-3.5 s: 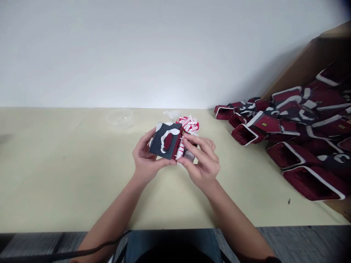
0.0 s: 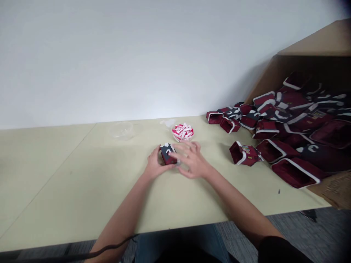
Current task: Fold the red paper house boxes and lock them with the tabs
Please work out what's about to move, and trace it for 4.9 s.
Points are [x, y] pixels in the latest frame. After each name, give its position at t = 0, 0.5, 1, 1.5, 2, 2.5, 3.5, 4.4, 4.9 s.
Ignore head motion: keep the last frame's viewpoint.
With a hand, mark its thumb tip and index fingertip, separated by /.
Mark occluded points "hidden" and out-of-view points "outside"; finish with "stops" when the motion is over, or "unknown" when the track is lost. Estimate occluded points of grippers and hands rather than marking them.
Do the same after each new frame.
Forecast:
red paper house box: hidden [164, 152] [159, 150] [166, 153] [167, 152] [168, 152] [168, 152] [165, 151] [90, 151]
red and white striped tab: hidden hidden [184, 137] [173, 145] [174, 148] [175, 148] [174, 149] [171, 148] hidden
right hand: [178, 162]/[170, 151] [191, 135]/[189, 139] [181, 138]/[180, 137] [173, 148]/[172, 148] [174, 148]/[172, 144] [176, 149]/[173, 146] [175, 151]/[172, 147] [171, 150]/[168, 149] [226, 143]/[229, 137]

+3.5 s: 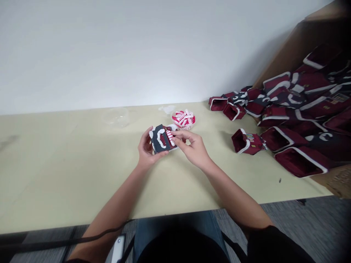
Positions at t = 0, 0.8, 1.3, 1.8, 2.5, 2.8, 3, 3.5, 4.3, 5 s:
red paper house box: [162, 140] [161, 139] [78, 139] [18, 148] hidden hidden hidden hidden hidden hidden
red paper house box: [247, 142] [247, 142] [247, 142] [235, 142] [159, 147] [156, 144] [152, 144] [152, 144] [160, 141] [162, 141]
red and white striped tab: hidden hidden hidden hidden hidden [186, 115] [184, 116] [171, 142] stops
left hand: [169, 153]/[153, 128] [166, 149]/[155, 128] [102, 135]/[64, 144] [133, 132]/[113, 125] [167, 153]/[164, 136] [162, 154]/[156, 132] [160, 155]/[147, 131] [168, 148]/[142, 132] [164, 147]/[154, 134] [167, 147]/[154, 133]
right hand: [172, 139]/[168, 134] [168, 138]/[165, 137] [229, 131]/[233, 124] [230, 143]/[230, 141] [191, 117]/[188, 116] [190, 116]/[190, 116] [182, 117]/[185, 121] [169, 147]/[169, 133] [164, 150]/[170, 143] [166, 146]/[171, 140]

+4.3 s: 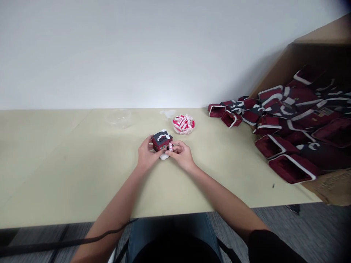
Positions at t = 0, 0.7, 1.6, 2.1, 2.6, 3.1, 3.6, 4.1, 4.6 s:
right hand: [165, 152]/[170, 145] [167, 148]/[172, 142] stops

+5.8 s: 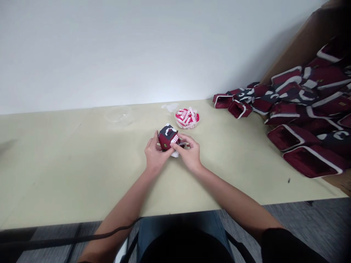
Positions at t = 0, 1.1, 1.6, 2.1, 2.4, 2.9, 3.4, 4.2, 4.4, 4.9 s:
red paper house box: [168, 138] [163, 140] [101, 136] [17, 151] hidden hidden hidden hidden hidden hidden
red paper house box: [315, 161] [315, 161] [315, 161] [307, 157] [253, 154] [154, 138] [146, 140] [158, 144] [161, 144] [165, 142]
red and white striped tab: [174, 140] [166, 140] hidden hidden hidden hidden hidden hidden hidden hidden
red and white striped tab: hidden hidden hidden hidden hidden hidden hidden [164, 138] [165, 137] [174, 141]
left hand: [173, 145]/[159, 131] [166, 144]/[154, 133] [111, 135]/[93, 136] unknown
right hand: [172, 143]/[176, 135] [167, 143]/[168, 132] [218, 141]/[215, 132] [317, 165]/[318, 157] [254, 160]/[249, 153] [202, 130]/[200, 126] [186, 121]/[188, 119] [165, 148]/[163, 144] [166, 148]/[162, 142] [170, 148]/[173, 133]

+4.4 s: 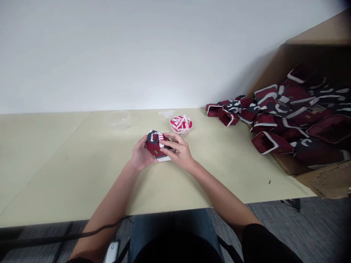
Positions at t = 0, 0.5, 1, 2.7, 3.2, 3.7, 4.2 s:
red paper house box: [157, 145] [161, 144] [160, 143] hidden [33, 145] hidden hidden
red paper house box: [214, 110] [214, 110] [214, 110] [214, 109] [208, 111] [206, 141] [178, 155]
red and white striped tab: [161, 140] [168, 142] [168, 143] hidden hidden hidden hidden
left hand: [148, 135]/[163, 136] [162, 149]/[162, 135] [163, 152]/[157, 128] unknown
right hand: [162, 149]/[158, 143] [165, 149]/[169, 136] [166, 151]/[167, 140] [210, 114]/[213, 107] [202, 112]/[206, 109] [212, 130]/[213, 133] [177, 143]/[176, 147]

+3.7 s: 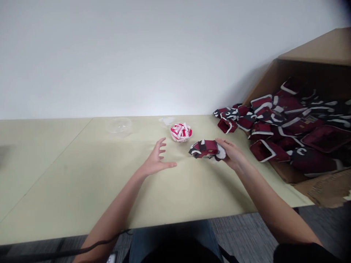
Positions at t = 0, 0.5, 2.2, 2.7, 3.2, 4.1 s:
red paper house box: [207, 150] [180, 165] [164, 161] [168, 163] stops
left hand: [176, 165]/[165, 138] [173, 176]/[172, 148] [159, 153]/[167, 153] [163, 155]/[170, 152] [168, 158]/[171, 156] [169, 160]/[171, 155]
right hand: [213, 139]/[213, 141] [179, 151]/[177, 155] [178, 151]/[170, 149] [177, 156]/[172, 152] [176, 158]/[172, 156] [177, 160]/[172, 157]

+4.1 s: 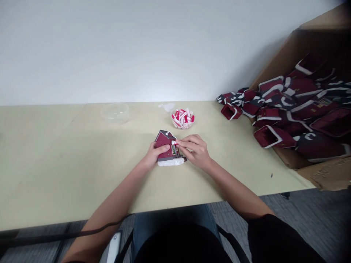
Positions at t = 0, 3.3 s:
right hand: [179, 146]/[174, 143] [226, 114]/[234, 114]

